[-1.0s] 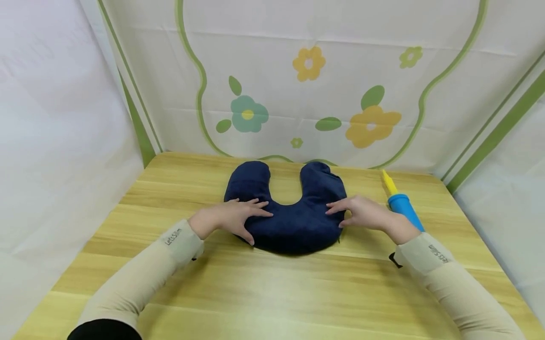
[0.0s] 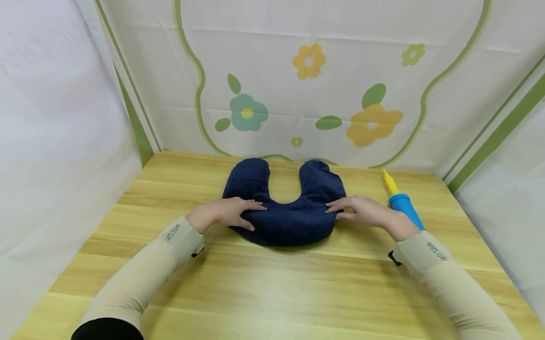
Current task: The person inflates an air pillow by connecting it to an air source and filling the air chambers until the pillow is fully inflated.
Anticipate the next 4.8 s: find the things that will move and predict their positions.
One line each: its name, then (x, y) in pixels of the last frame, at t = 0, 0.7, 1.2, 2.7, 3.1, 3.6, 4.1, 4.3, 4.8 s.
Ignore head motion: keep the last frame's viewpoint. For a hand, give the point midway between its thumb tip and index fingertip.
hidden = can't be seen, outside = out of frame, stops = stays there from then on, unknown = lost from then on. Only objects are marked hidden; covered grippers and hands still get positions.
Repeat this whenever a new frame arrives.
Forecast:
left hand: (259, 220) (261, 218) (255, 211) (291, 212) (325, 222) (329, 223) (337, 227) (334, 228) (338, 223)

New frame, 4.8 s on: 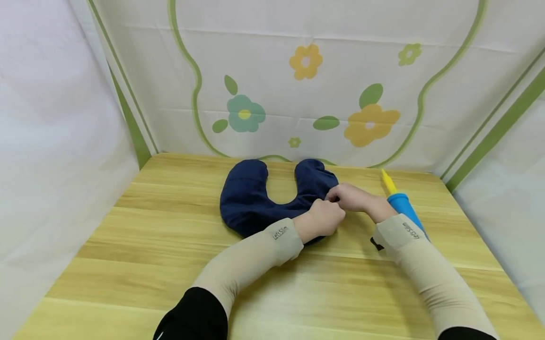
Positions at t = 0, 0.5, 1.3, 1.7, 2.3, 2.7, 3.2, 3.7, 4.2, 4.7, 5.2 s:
left hand: (336, 223) (337, 223) (338, 228) (342, 226) (334, 234) (325, 233) (314, 232) (309, 233) (307, 236) (300, 234) (297, 232)
right hand: (331, 207) (332, 207) (330, 209) (330, 208) (331, 208) (333, 207) (327, 208) (321, 216) stops

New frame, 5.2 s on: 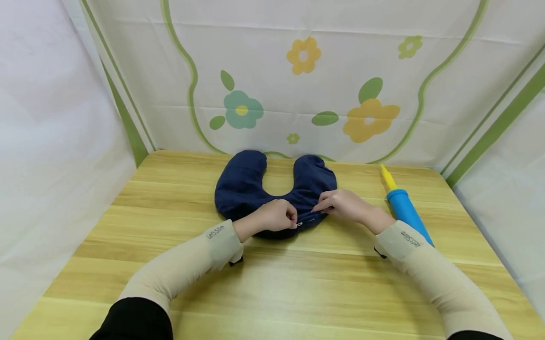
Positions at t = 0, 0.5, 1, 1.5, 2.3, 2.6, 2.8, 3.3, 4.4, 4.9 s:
left hand: (295, 230) (296, 232) (298, 234) (294, 230) (288, 224) (284, 227) (284, 227) (281, 225) (283, 234) (272, 228)
right hand: (319, 212) (318, 216) (311, 223) (312, 221) (308, 223) (309, 223) (311, 222) (312, 219) (312, 221) (319, 215)

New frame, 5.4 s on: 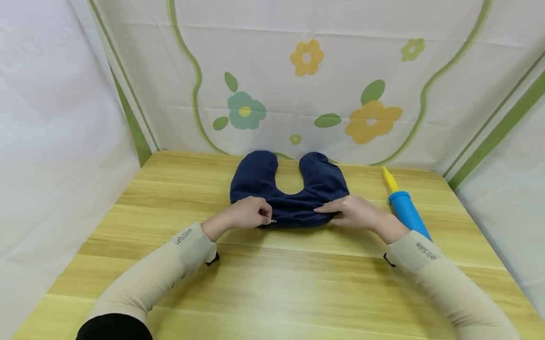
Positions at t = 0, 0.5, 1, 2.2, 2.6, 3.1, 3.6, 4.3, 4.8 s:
navy U-shaped inflatable neck pillow: (290, 207) (290, 207) (293, 207) (278, 217) stops
left hand: (269, 225) (264, 222) (242, 226) (238, 257) (246, 251) (273, 227) (287, 236) (288, 226) (281, 207)
right hand: (323, 219) (314, 221) (324, 215) (313, 217) (321, 218) (323, 218) (320, 215) (322, 214) (322, 203)

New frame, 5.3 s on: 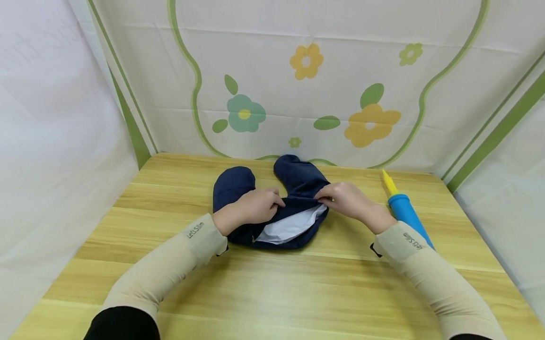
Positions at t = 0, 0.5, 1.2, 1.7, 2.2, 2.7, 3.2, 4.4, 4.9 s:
left hand: (282, 209) (282, 202) (281, 200) (282, 207) (286, 214) (289, 218) (293, 229) (284, 207) (283, 208)
right hand: (318, 202) (315, 202) (318, 220) (322, 228) (321, 228) (319, 223) (318, 215) (314, 205) (302, 212)

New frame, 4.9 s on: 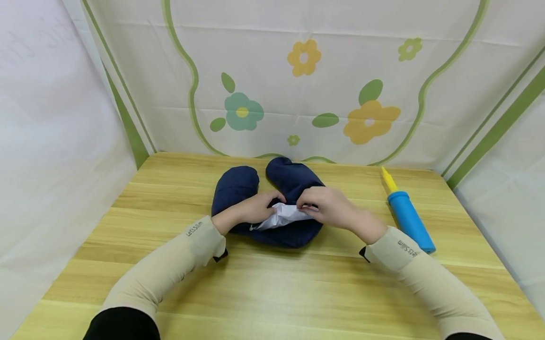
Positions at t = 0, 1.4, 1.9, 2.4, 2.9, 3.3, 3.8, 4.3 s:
left hand: (282, 207) (281, 219) (281, 220) (277, 217) (287, 213) stops
right hand: (300, 211) (285, 220) (282, 223) (285, 220) (287, 208) stops

